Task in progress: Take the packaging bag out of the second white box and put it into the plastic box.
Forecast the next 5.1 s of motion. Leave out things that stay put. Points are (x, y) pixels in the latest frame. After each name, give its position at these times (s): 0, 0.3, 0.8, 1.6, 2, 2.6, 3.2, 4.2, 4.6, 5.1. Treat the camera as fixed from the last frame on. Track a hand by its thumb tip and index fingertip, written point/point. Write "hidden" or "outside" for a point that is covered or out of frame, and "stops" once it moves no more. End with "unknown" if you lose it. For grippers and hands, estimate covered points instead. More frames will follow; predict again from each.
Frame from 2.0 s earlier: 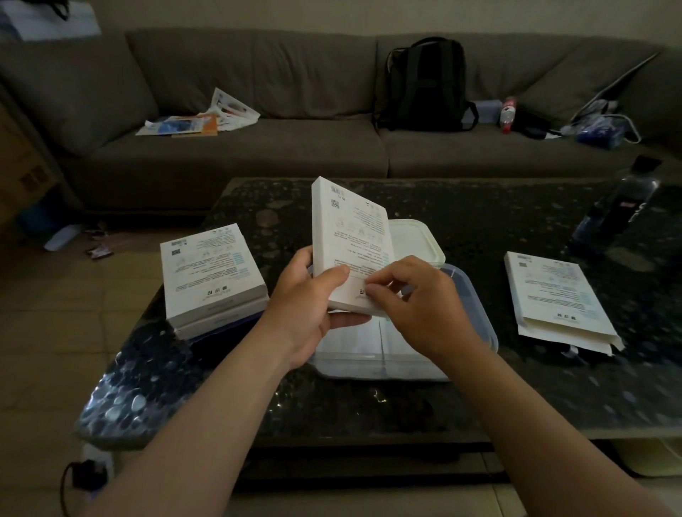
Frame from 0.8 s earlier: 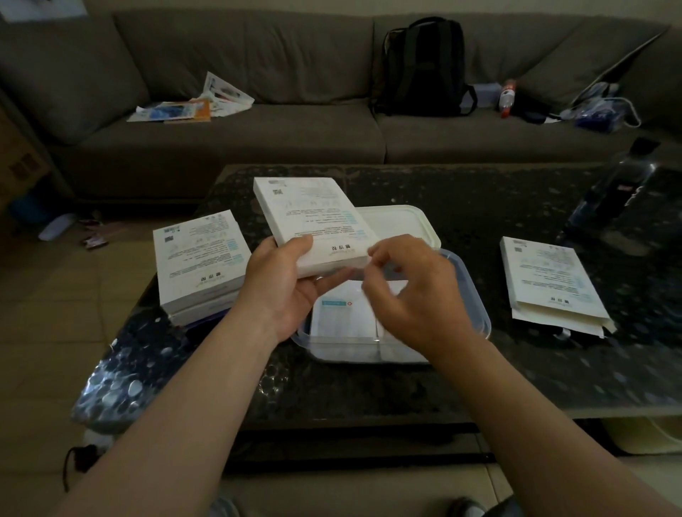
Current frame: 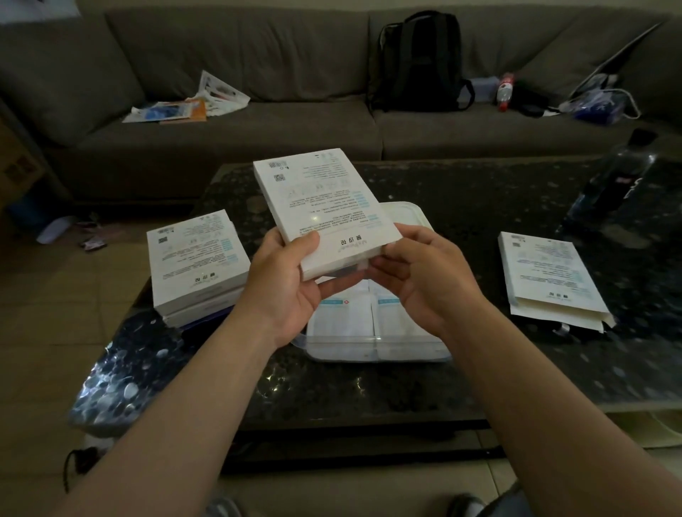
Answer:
white printed cardboard box: (325, 211) (325, 206) (324, 207) (327, 225) (336, 235) (339, 237) (327, 229) (317, 226) (314, 226) (302, 219)
left hand: (321, 236)/(316, 212) (322, 237)/(318, 218) (323, 238)/(325, 222) (313, 241)/(329, 237) (316, 238)/(333, 236) (317, 241)/(335, 239) (312, 235)/(326, 230) (313, 236)/(318, 225) (314, 241)/(320, 227) (341, 265)/(326, 223)
right hand: (383, 241)/(380, 227) (385, 245)/(382, 230) (381, 244)/(382, 217) (381, 247)/(380, 210) (379, 245)/(378, 221) (399, 217)/(400, 214) (362, 253)/(349, 230) (347, 265)/(340, 250) (351, 274)/(349, 262) (349, 252)/(340, 253)

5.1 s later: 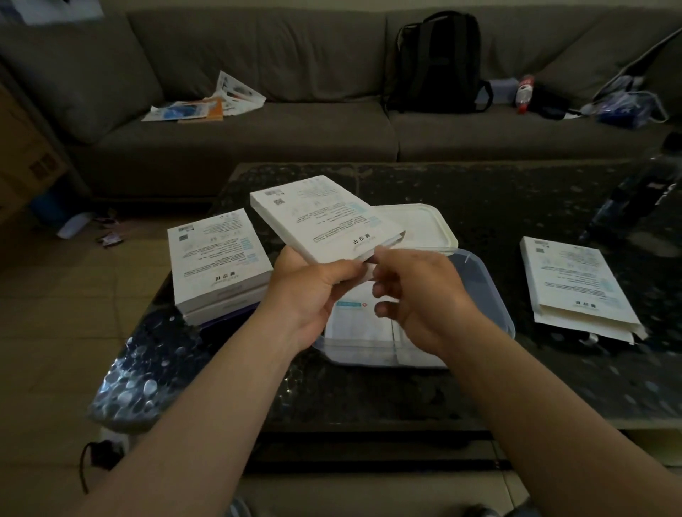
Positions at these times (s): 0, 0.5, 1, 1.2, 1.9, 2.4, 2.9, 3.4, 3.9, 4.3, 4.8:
white printed cardboard box: (325, 220) (339, 217) (317, 218) (310, 219) (279, 216) (256, 213) (257, 213) (269, 214) (283, 212) (291, 207) (291, 206)
white sachet with teal label: hidden hidden (369, 256) (368, 255) (379, 227) (377, 287) (358, 303) (358, 313) stops
left hand: (364, 267)/(349, 224) (375, 266)/(356, 222) (354, 258)/(337, 226) (348, 256)/(332, 226) (325, 240)/(302, 220) (305, 239)/(277, 221) (303, 244)/(277, 222) (312, 247)/(289, 221) (317, 243)/(296, 221) (327, 250)/(308, 215) (329, 251)/(314, 215)
right hand: (373, 255)/(363, 255) (384, 255)/(384, 247) (392, 263)/(393, 260) (398, 267)/(398, 211) (433, 224)/(427, 224) (403, 247)/(393, 254) (364, 281)/(360, 253) (343, 338)/(337, 298) (362, 261)/(364, 269) (348, 239)/(343, 242) (333, 234)/(333, 238)

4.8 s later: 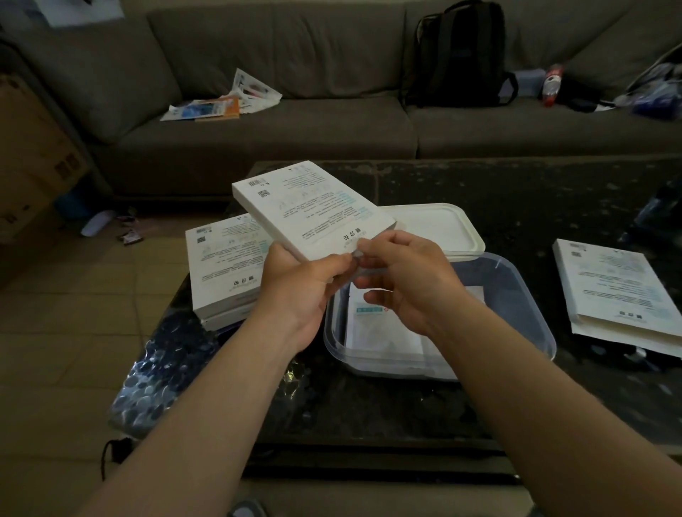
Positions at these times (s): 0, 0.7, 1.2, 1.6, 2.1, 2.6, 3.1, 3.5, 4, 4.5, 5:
white printed cardboard box: (312, 209) (308, 210) (278, 207) (286, 213) (278, 214) (275, 211) (321, 216) (328, 217) (332, 220) stops
white sachet with teal label: hidden hidden (343, 241) (350, 253) (358, 252) (443, 252) (468, 306) (463, 325) stops
left hand: (352, 256)/(337, 219) (349, 257)/(333, 222) (323, 243)/(299, 214) (329, 248)/(308, 221) (325, 244)/(301, 223) (332, 245)/(296, 219) (366, 258)/(335, 228) (372, 260)/(341, 226) (376, 263)/(344, 227) stops
right hand: (357, 239)/(356, 242) (357, 233)/(355, 239) (364, 241)/(365, 239) (369, 278)/(357, 213) (381, 272)/(376, 242) (483, 227)/(469, 221) (452, 271)/(449, 261) (424, 301)/(430, 273) (430, 350)/(431, 307) (435, 357)/(435, 300) (439, 357)/(435, 294)

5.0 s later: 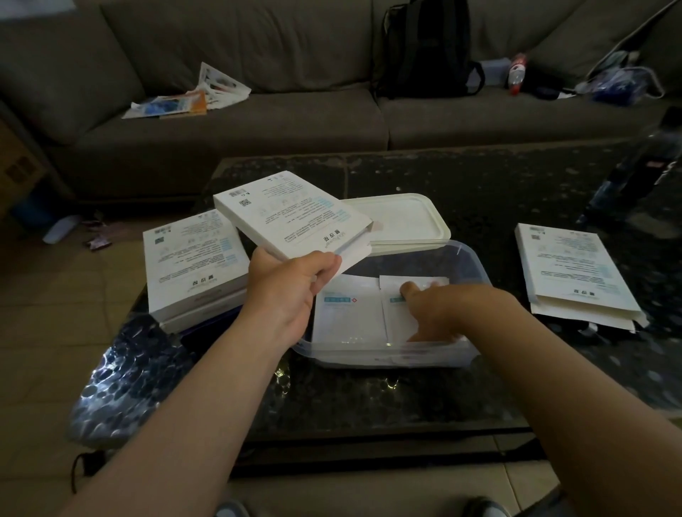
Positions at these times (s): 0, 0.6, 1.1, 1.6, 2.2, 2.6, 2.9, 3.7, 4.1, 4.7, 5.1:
white printed cardboard box: (293, 215) (308, 216) (309, 208) (310, 216) (270, 214) (271, 216) (261, 212) (250, 210) (251, 208) (255, 208) (260, 208)
white sachet with teal label: hidden hidden hidden hidden (341, 245) (346, 249) (364, 228) (364, 293) (354, 302) (349, 307) (349, 311)
left hand: (336, 256)/(304, 225) (338, 249)/(317, 216) (338, 248)/(322, 212) (343, 256)/(326, 221) (314, 245)/(293, 221) (317, 249)/(297, 224) (311, 243)/(282, 218) (301, 242)/(269, 218) (302, 242)/(269, 221) (303, 243)/(272, 219) (308, 244)/(279, 222)
right hand: (405, 345)/(402, 283) (365, 248)/(352, 231) (361, 259)/(342, 226) (362, 258)/(355, 245) (370, 263)/(374, 247) (376, 254)/(365, 237) (404, 219)/(399, 216) (372, 263)/(370, 247) (361, 297)/(349, 247) (329, 336)/(324, 283) (333, 344)/(319, 294)

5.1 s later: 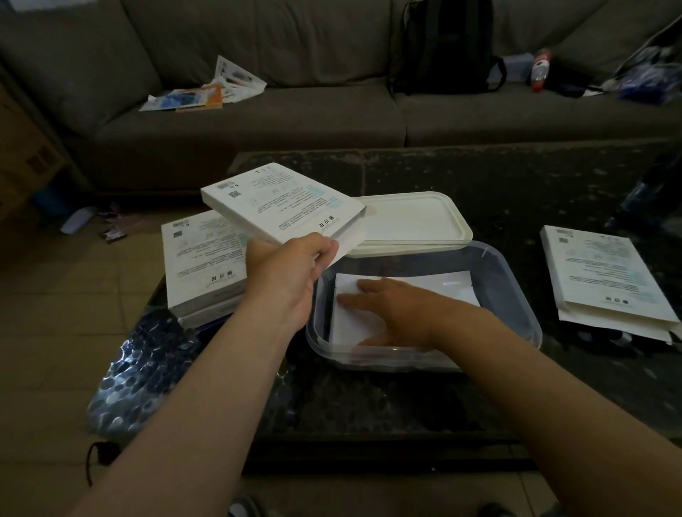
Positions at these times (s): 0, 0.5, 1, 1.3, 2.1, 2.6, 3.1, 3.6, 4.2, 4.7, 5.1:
white printed cardboard box: (282, 204) (297, 206) (313, 208) (319, 211) (314, 205) (321, 202) (298, 203) (285, 202) (292, 203) (304, 205) (310, 206)
white sachet with teal label: hidden hidden hidden hidden hidden hidden (349, 243) (379, 220) (461, 265) (465, 307) (463, 313)
left hand: (330, 242)/(301, 219) (336, 236)/(309, 212) (342, 235)/(320, 207) (347, 241)/(328, 211) (344, 242)/(327, 209) (348, 245)/(333, 208) (337, 241)/(317, 212) (329, 236)/(309, 210) (339, 242)/(313, 213) (348, 246)/(320, 214) (353, 250)/(321, 214)
right hand: (352, 346)/(337, 293) (362, 270)/(367, 269) (370, 238)/(359, 210) (360, 265)/(347, 226) (367, 252)/(348, 225) (372, 248)/(358, 233) (366, 250)/(358, 232) (412, 211)/(412, 195) (460, 204)/(452, 203) (450, 269)/(448, 240) (405, 329)/(395, 281)

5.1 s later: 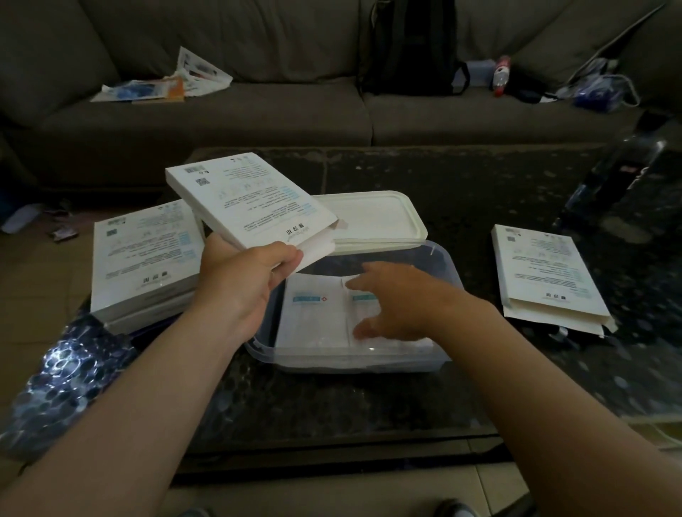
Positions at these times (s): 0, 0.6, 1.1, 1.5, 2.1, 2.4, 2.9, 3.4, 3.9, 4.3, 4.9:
white printed cardboard box: (252, 203) (254, 203) (255, 203) (272, 207) (273, 200) (268, 199) (248, 194) (241, 187) (194, 181) (201, 182) (221, 186)
white sachet with teal label: hidden hidden hidden hidden hidden (299, 251) (310, 244) (350, 192) (345, 288) (325, 303) (320, 311)
left hand: (297, 248)/(265, 211) (299, 252)/(272, 214) (297, 246)/(267, 209) (296, 242)/(282, 208) (297, 243)/(280, 206) (294, 243)/(278, 207) (288, 240)/(270, 207) (284, 231)/(262, 201) (250, 225)/(219, 203) (257, 229)/(225, 208) (269, 232)/(241, 206)
right hand: (352, 329)/(345, 280) (361, 350)/(362, 288) (342, 299)/(353, 274) (328, 252)/(320, 216) (326, 247)/(316, 224) (331, 237)/(322, 230) (337, 242)/(335, 230) (382, 170)/(386, 163) (360, 238)/(360, 233) (327, 291)/(338, 250) (317, 346)/(308, 280)

